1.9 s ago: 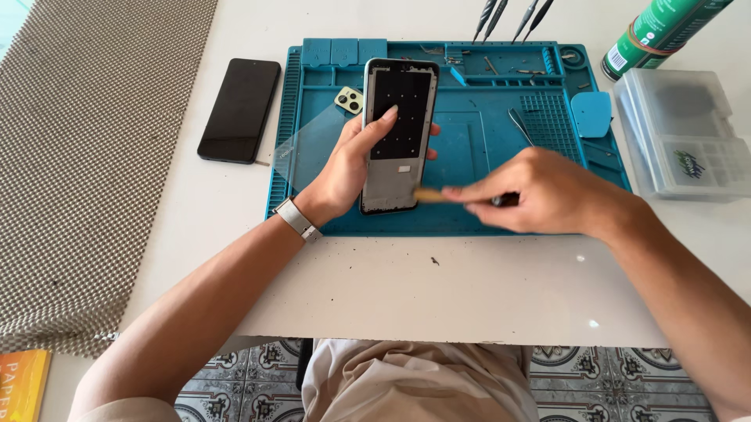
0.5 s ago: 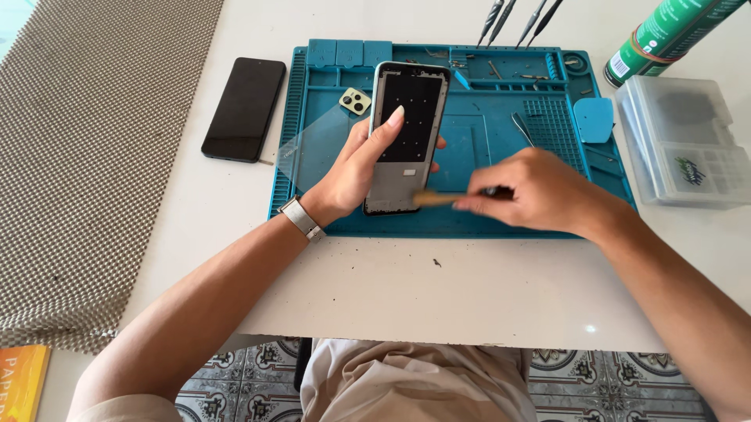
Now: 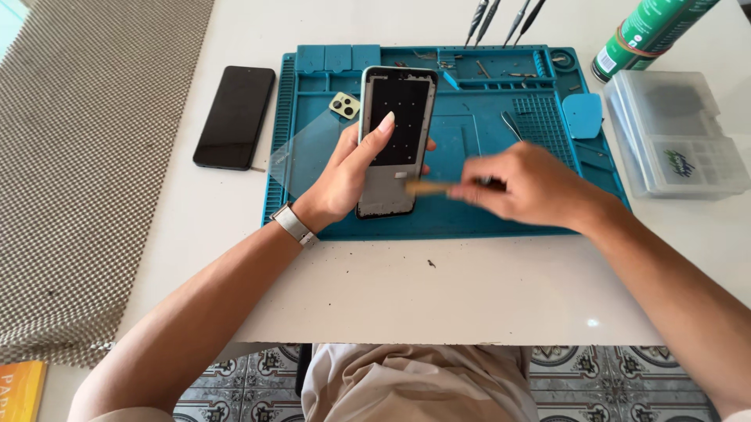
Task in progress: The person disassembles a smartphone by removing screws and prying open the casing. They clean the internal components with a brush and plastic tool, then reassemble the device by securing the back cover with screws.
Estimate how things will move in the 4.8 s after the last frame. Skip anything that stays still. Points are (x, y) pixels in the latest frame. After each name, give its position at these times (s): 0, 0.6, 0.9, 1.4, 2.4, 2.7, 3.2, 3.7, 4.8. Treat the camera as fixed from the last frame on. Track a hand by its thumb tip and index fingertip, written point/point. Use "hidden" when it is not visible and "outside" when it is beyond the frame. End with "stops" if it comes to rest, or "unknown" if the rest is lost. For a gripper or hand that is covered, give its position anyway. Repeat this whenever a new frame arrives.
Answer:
bamboo toothbrush: (460, 189) (444, 187) (467, 181) (468, 186) (426, 220) (462, 201) (448, 206) (460, 196) (478, 172)
black precision screwdriver: (493, 184) (474, 194) (500, 177) (503, 178) (456, 216) (490, 193) (477, 202) (490, 189) (513, 165)
left hand: (387, 117)/(423, 133) (389, 117)/(426, 136) (396, 125)/(427, 140) (401, 133)/(430, 136) (383, 123)/(429, 142) (383, 123)/(430, 142) (367, 116)/(430, 125) (367, 116)/(433, 120) (365, 111)/(437, 115)
right hand: (461, 201)/(468, 201) (436, 198)/(444, 198) (455, 190)/(470, 197) (458, 197)/(482, 194) (420, 232)/(456, 227) (448, 214)/(482, 211) (435, 215)/(473, 210) (445, 213)/(477, 206) (466, 183)/(495, 171)

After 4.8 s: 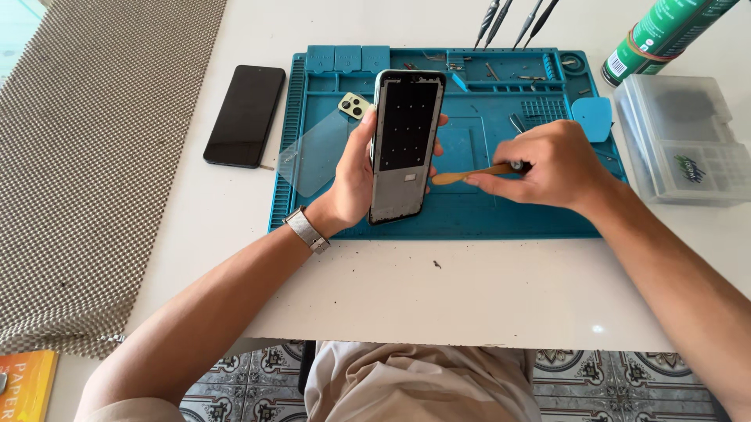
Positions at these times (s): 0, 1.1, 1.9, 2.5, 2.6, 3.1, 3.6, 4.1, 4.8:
opened smartphone body: (405, 147) (423, 158) (417, 152) (408, 151) (405, 154) (409, 157) (409, 148) (418, 157) (423, 178)
bamboo toothbrush: (483, 172) (444, 176) (443, 176) (532, 89) (512, 105) (483, 145) (492, 145) (504, 144) (504, 144)
black precision screwdriver: (519, 166) (483, 191) (489, 196) (565, 124) (545, 128) (515, 144) (533, 146) (551, 150) (551, 150)
left hand: (371, 111)/(443, 116) (393, 130)/(462, 134) (383, 120)/(458, 135) (358, 97)/(456, 134) (341, 100)/(451, 130) (327, 100)/(451, 129) (359, 106)/(446, 116) (411, 145)/(453, 137) (366, 115)/(461, 137)
right hand: (471, 184)/(500, 172) (438, 196)/(451, 192) (442, 192)/(454, 184) (524, 100)/(535, 111) (508, 112)/(525, 122) (484, 153)/(507, 148) (493, 139)/(496, 139) (569, 117)/(587, 102) (580, 134)/(577, 113)

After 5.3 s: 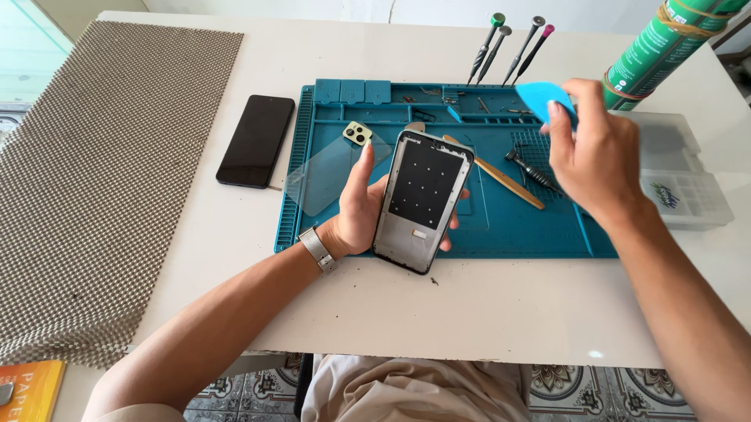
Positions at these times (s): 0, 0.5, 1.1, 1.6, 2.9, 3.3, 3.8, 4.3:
opened smartphone body: (422, 202) (410, 176) stops
blue plastic pry card: (546, 101) (452, 184) (426, 196) (425, 192) (423, 191) (423, 192) (426, 189) (424, 195)
left hand: (364, 144)/(458, 166) (353, 135)/(441, 149) (371, 144)/(436, 150) (373, 147)/(425, 147) (374, 145)/(428, 150) (375, 148)/(420, 141) stops
right hand: (552, 108)/(565, 99) (473, 189)/(481, 170) (432, 205)/(435, 186) (433, 197)/(436, 180) (433, 196)/(435, 183) (430, 198)/(435, 181) (434, 195)/(439, 182) (430, 202)/(434, 186)

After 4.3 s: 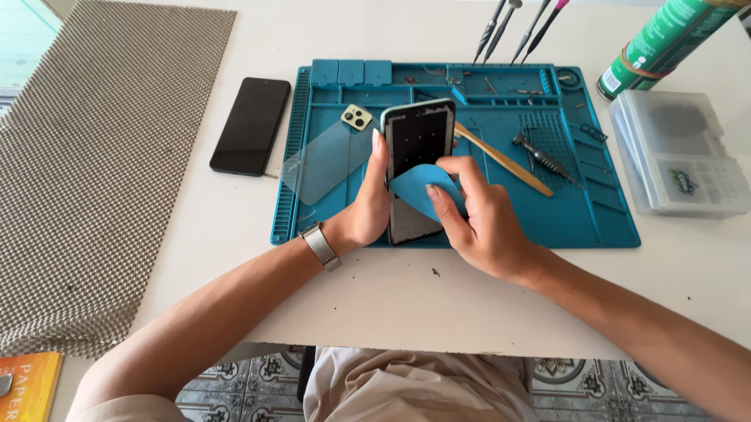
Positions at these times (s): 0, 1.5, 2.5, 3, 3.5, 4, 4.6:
opened smartphone body: (418, 166) (438, 159) (436, 189) stops
bamboo toothbrush: (503, 159) (503, 159) (503, 159) (503, 159) (491, 141) (497, 161) (498, 159)
blue plastic pry card: (425, 189) (478, 110) (536, 104) (523, 122) stops
left hand: (376, 139)/(423, 127) (435, 177)/(425, 121) (407, 222)/(401, 161) (389, 230)/(391, 149) (388, 227)/(389, 149) (409, 227)/(409, 157) (418, 235)/(416, 197)
right hand: (433, 193)/(437, 177) (500, 129)/(499, 117) (542, 116)/(550, 119) (507, 143)/(517, 126) (491, 146)/(500, 145) (489, 162)/(509, 170) (494, 157)/(517, 163)

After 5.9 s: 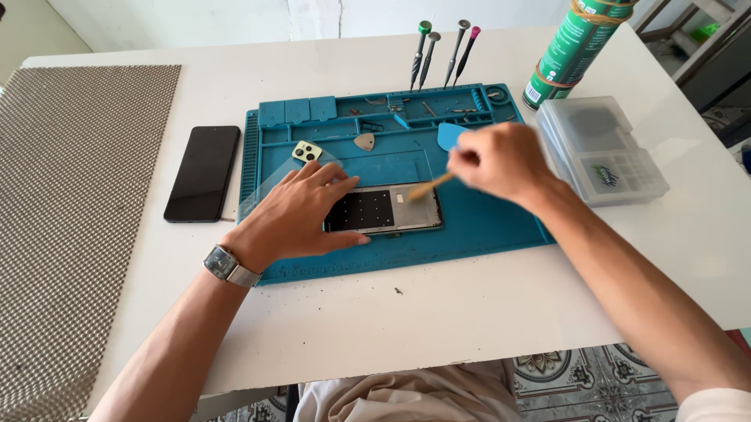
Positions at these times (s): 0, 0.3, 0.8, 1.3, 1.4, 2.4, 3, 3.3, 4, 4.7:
opened smartphone body: (383, 210) (384, 209) (384, 210) (384, 204) (384, 204) (384, 204) (386, 204) (386, 203) (380, 150) (383, 165)
bamboo toothbrush: (448, 177) (454, 161) (440, 173) (443, 149) (443, 147) (439, 164) (439, 163) (446, 165) (467, 188) (453, 201)
left hand: (365, 244)/(352, 182) (367, 245)/(347, 177) (339, 254)/(328, 187) (337, 241)/(328, 176) (339, 243)/(329, 176) (340, 245)/(332, 173) (341, 247)/(333, 175) (341, 245)/(330, 176) (338, 179)/(344, 175) (338, 176)/(332, 177)
right hand: (453, 151)/(474, 167) (457, 137)/(481, 156) (435, 159)/(467, 168) (443, 146)/(465, 149) (445, 150)/(464, 150) (449, 183)/(448, 178) (448, 186)/(449, 180) (450, 186)/(447, 180) (456, 154)/(475, 148) (446, 165)/(462, 153)

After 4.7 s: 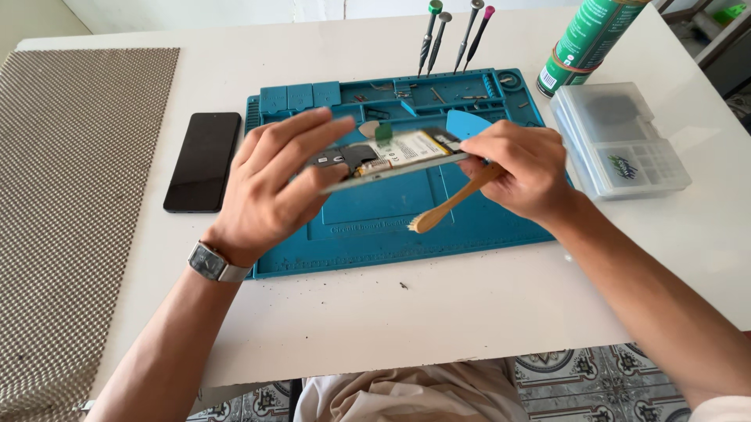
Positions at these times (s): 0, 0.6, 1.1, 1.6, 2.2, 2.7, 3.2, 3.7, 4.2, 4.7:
opened smartphone body: (387, 157) (386, 167) (391, 170) (390, 168) (391, 161) (389, 165) (374, 175) (374, 188) (380, 203) (386, 199)
bamboo toothbrush: (461, 196) (492, 125) (494, 115) (510, 96) (517, 92) (509, 92) (448, 127) (467, 108) (474, 122) (466, 119)
black precision screwdriver: hidden hidden hidden hidden hidden hidden hidden (491, 158) (483, 148) (451, 130)
left hand: (341, 169)/(334, 170) (359, 170)/(348, 155) (366, 174)/(352, 158) (362, 169)/(354, 160) (352, 157)/(356, 167) (352, 167)/(356, 160) (356, 179)/(343, 156) (347, 194)/(341, 180) (350, 228)/(354, 197) (376, 252)/(374, 178)
right hand: (455, 157)/(472, 145) (457, 141)/(448, 131) (460, 137)/(451, 135) (459, 131)/(457, 134) (465, 118)/(459, 139) (463, 123)/(447, 132) (432, 156)/(436, 156) (482, 108)/(486, 112) (474, 158)/(487, 145) (452, 129)/(465, 115)

